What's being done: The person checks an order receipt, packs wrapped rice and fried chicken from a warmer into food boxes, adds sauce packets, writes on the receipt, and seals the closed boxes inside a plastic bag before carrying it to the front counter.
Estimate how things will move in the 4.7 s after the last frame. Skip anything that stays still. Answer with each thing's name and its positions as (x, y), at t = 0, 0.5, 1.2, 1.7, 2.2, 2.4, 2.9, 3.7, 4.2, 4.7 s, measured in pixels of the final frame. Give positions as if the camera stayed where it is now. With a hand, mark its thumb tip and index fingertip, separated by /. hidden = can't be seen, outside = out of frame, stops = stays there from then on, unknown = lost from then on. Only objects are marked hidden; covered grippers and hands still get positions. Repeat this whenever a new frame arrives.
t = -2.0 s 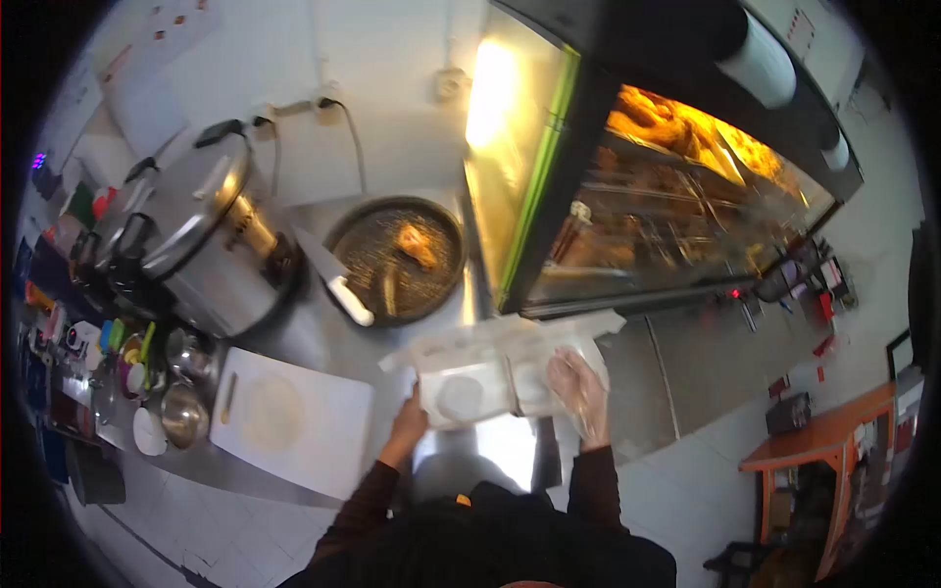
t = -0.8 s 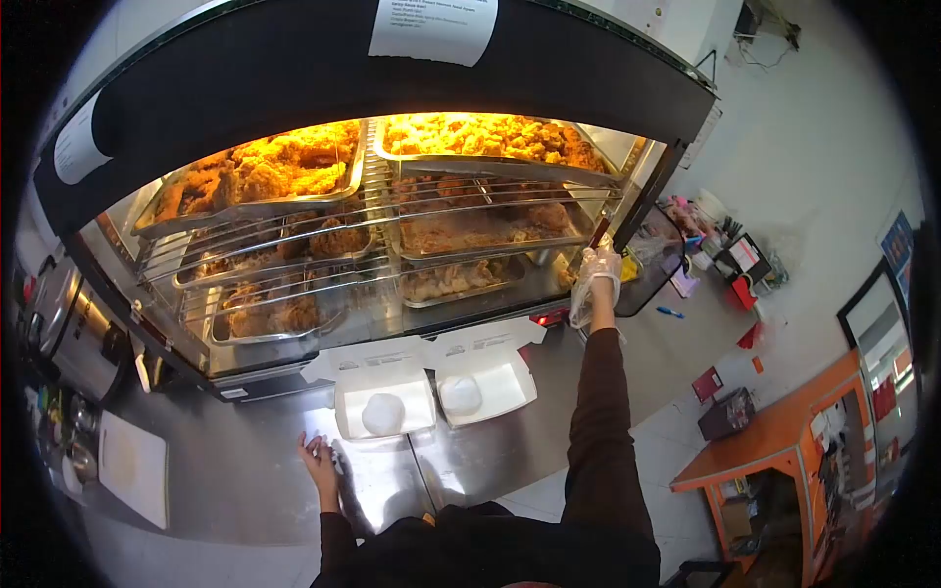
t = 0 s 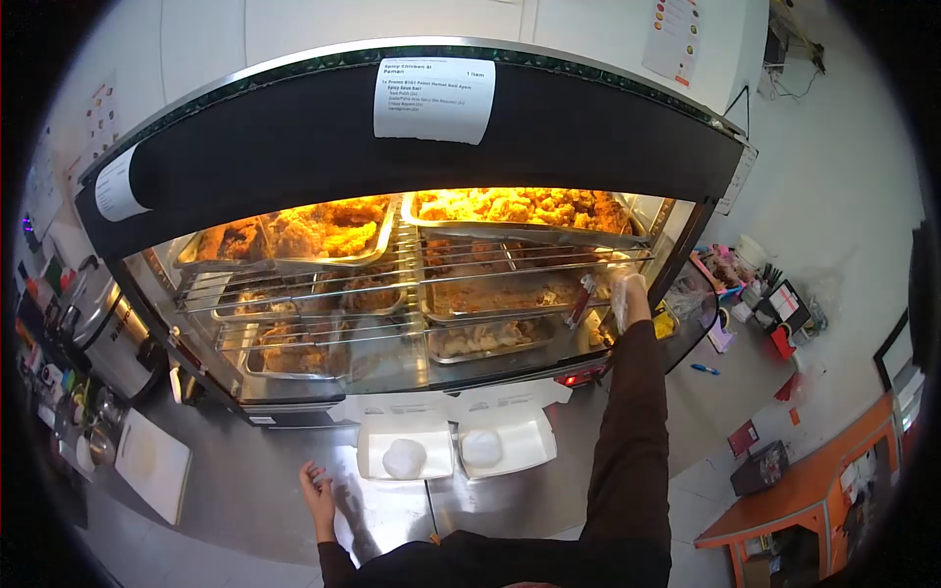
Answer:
fried chicken piece: hidden (605, 362) (521, 437) stops
fried chicken piece: hidden hidden hidden hidden hidden hidden hidden (574, 292) (536, 372) (422, 454)
sliding glass warmer door: (493, 287) (493, 287) (487, 295) (437, 296) (425, 298) stops
left hand: (325, 479)/(310, 461) (334, 465)/(326, 451) (329, 476)/(325, 466) (328, 472)/(325, 463) (314, 481)/(311, 473) (327, 471)/(324, 463) (319, 478)/(315, 470) (321, 478)/(317, 469) (322, 481)/(318, 473) (322, 490)/(318, 482)
right hand: (605, 278)/(608, 277) (606, 379)/(607, 374) (598, 311)/(600, 306) (547, 292)/(551, 286) (539, 293)/(547, 296) (542, 297)/(548, 296) (539, 284)/(538, 275) (589, 286)/(587, 276) (552, 380)/(532, 359) (418, 444)/(417, 440)

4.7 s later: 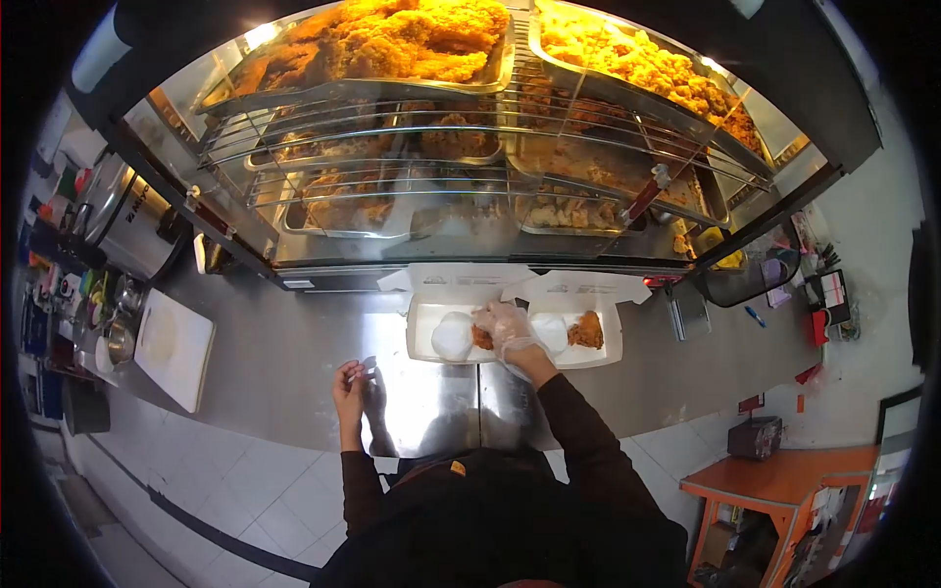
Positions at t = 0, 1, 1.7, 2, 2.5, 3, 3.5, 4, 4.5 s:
paper food box: (453, 322) (453, 322) (453, 322) (453, 322) (453, 322) (453, 322) (453, 322) (453, 322) (476, 322)
fried chicken piece: (484, 335) (506, 332) stops
sliding glass warmer door: (529, 162) (592, 162) (633, 155) (617, 169) stops
printed order receipt: outside outside outside outside outside outside outside (373, 348) (416, 299)
left hand: (362, 371)/(358, 360) (410, 359)/(403, 340) (362, 409)/(357, 397) (455, 414)/(422, 376) (307, 351)/(276, 341) (174, 262)/(175, 253) (197, 263)/(182, 262) (367, 344)/(387, 334) (424, 317)/(421, 315)
right hand: (483, 324)/(483, 320) (683, 217)/(688, 217) (747, 228)/(751, 234) (593, 311)/(590, 278) (302, 371)/(326, 330) (303, 404)/(294, 357) outside (395, 374)/(398, 364) (615, 350)/(622, 351)

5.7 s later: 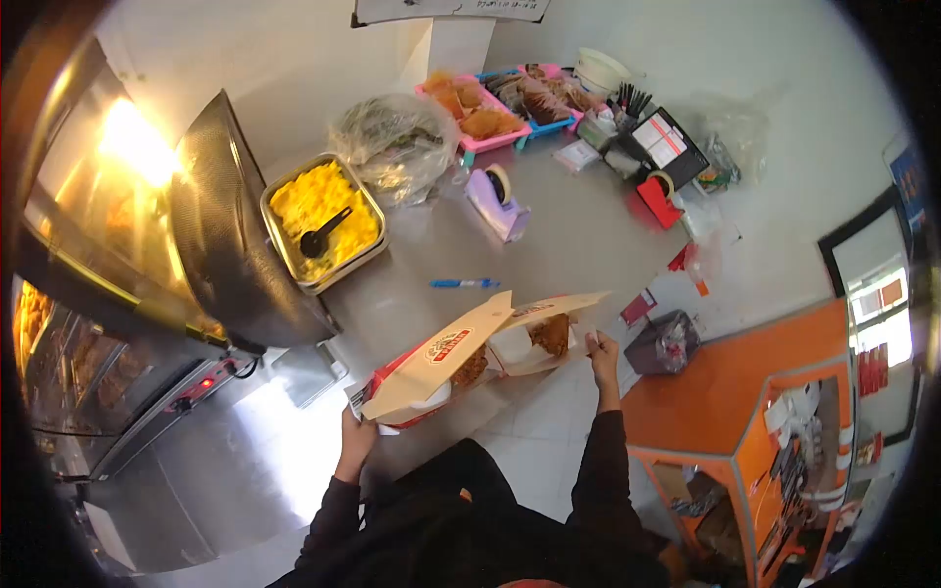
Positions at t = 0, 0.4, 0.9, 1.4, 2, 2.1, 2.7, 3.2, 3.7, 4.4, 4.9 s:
paper food box: (429, 375) (535, 269) (533, 250) stops
paper food box: (532, 338) (593, 242) (585, 208) stops
wrapped rice ball: (510, 345) (576, 246) (573, 222) stops
fried chicken piece: (550, 334) (603, 244) (594, 215) stops
fried chicken piece: (469, 367) (556, 259) (552, 241) stops
printed order receipt: (360, 403) (481, 286) (485, 282) (480, 339) (471, 336) (475, 327) (541, 287) (577, 286) (534, 257) (474, 227) (427, 229)
orange sauce packet: hidden hidden hidden hidden (498, 54) (534, 57) (577, 198) stops
orange sauce packet: hidden hidden hidden hidden (499, 54) (535, 57) (578, 196) (530, 235) stops
left hand: (374, 405)/(377, 391) (494, 295)/(489, 285) (496, 279)/(484, 273) (478, 332)/(475, 332) (474, 330)/(458, 334) (481, 322)/(463, 325) (547, 283)/(527, 279) (582, 289)/(549, 276) (506, 255)/(512, 229) (437, 215)/(436, 182) (389, 228)/(378, 201)
right hand: (589, 333)/(582, 335) (625, 240)/(624, 249) (620, 152)/(616, 157) (483, 92)/(483, 89) (517, 44)/(516, 42) (555, 44)/(554, 41) (596, 175)/(591, 172) (559, 200)/(553, 195) (550, 222)/(543, 214) (509, 261)/(503, 203) (496, 206)/(492, 201)

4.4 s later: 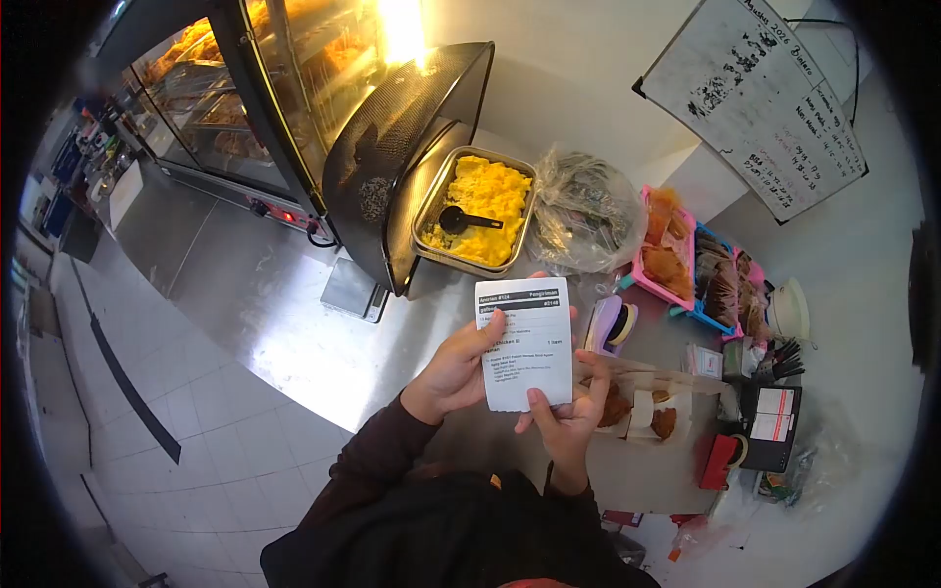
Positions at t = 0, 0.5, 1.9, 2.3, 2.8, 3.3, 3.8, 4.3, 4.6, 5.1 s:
printed order receipt: (523, 344) (498, 310) (459, 359) (519, 399) (471, 420) (513, 428) (497, 426) (493, 404) stops
green sauce in clear packet: hidden hidden (681, 336) (667, 410) stops
green sauce in clear packet: hidden hidden (680, 336) (670, 409) (622, 393) (605, 393) stops
blue pen: (520, 359) (520, 359) (520, 359) (520, 359) (520, 359) (520, 359) (477, 346) (445, 409) (449, 417) (449, 417)
left hand: (502, 306)/(544, 280) (475, 275)/(497, 246) (435, 325)/(450, 302) (506, 374)/(518, 347) (452, 400)/(459, 367) (511, 406)/(521, 390) (466, 363)/(472, 351) (468, 400)/(465, 397) (475, 405)/(469, 405) (476, 408)/(469, 408)
right hand: (531, 393)/(579, 349) (570, 345)/(574, 337) (713, 307)/(719, 288) (699, 410)/(713, 408) (622, 389)/(653, 388) (515, 442)/(539, 418) (490, 449)/(506, 419) (477, 429)/(508, 400) stops

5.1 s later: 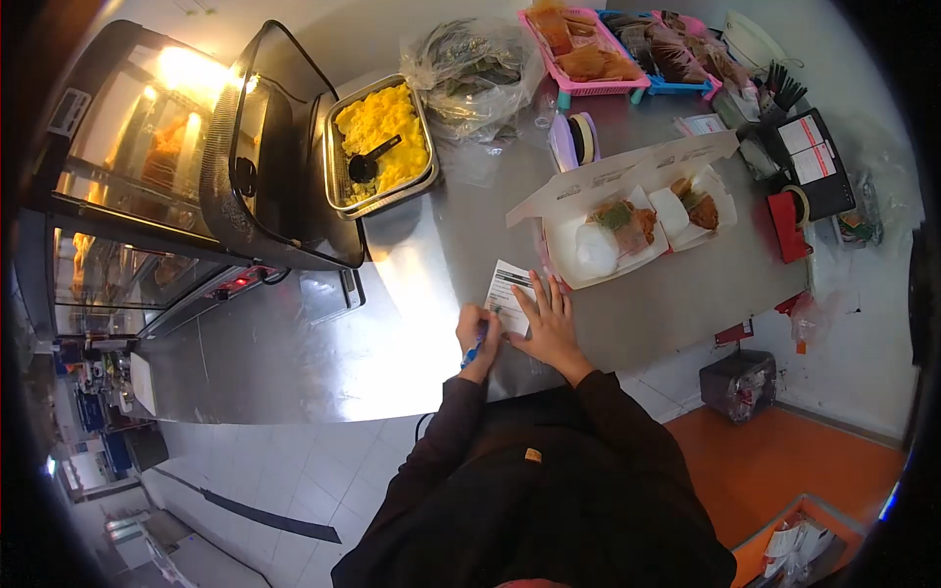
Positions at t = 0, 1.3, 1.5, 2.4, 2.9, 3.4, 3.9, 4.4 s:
paper food box: (601, 234) (601, 234) (601, 234) (601, 234) (625, 223) (611, 226) stops
paper food box: (691, 200) (691, 200) (691, 200) (677, 206) (735, 244) (727, 226) (733, 239) (739, 237)
wrapped rice ball: (669, 210) (669, 210) (669, 210) (656, 215) (715, 249) (708, 247) hidden hidden
fried chicken piece: (704, 213) (704, 213) (704, 213) (699, 214) (755, 258) stops
orange sauce packet: (682, 188) (682, 188) (682, 188) (684, 188) (750, 227) (737, 221) hidden hidden
green sauce in clear packet: (691, 200) (691, 200) (691, 200) (688, 200) (754, 242) (742, 235) hidden hidden
blue pen: (476, 343) (468, 349) (469, 351) (504, 280) stops
left hand: (494, 316)/(486, 321) (484, 321)/(478, 326) (484, 324)/(479, 329) (567, 314)/(574, 305) (714, 218)/(711, 192) (720, 191)/(706, 176) (725, 237)/(714, 220) (737, 256)/(723, 225)
right hand: (511, 336)/(517, 287) (509, 338)/(516, 285) (508, 339)/(517, 286) (722, 199)/(727, 190) (788, 224)/(794, 213) (762, 186)/(758, 169) (777, 232)/(768, 219) (779, 238)/(772, 218)

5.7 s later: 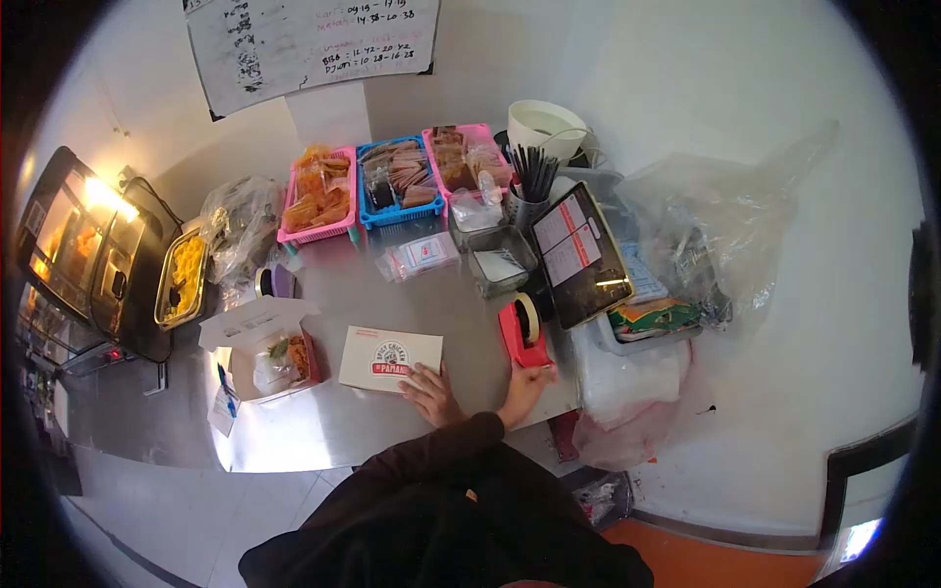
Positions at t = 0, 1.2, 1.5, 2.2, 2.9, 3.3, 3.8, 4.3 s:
paper food box: (269, 357) (269, 357) (269, 357) (269, 357) (269, 357) (269, 357) (282, 359) (299, 339)
fried chicken piece: (297, 357) (297, 357) (297, 357) (297, 357) (297, 357) (297, 357) (309, 358) (334, 336)
green sauce in clear packet: (279, 348) (279, 348) (279, 348) (279, 348) (279, 348) (279, 348) (292, 350) (309, 326)
left hand: (552, 380)/(552, 381) (525, 380)/(517, 351) (538, 359)/(524, 347) (527, 366)/(530, 373) (404, 388)/(411, 389) (390, 393)/(390, 403) (234, 362)/(233, 366) (235, 350)/(241, 357)
right hand: (409, 397)/(401, 382) (405, 395)/(401, 382) (408, 396)/(404, 383) (408, 395)/(404, 381) (406, 396)/(404, 383) (408, 394)/(386, 376) (401, 359)/(399, 331) (397, 335)/(396, 319)

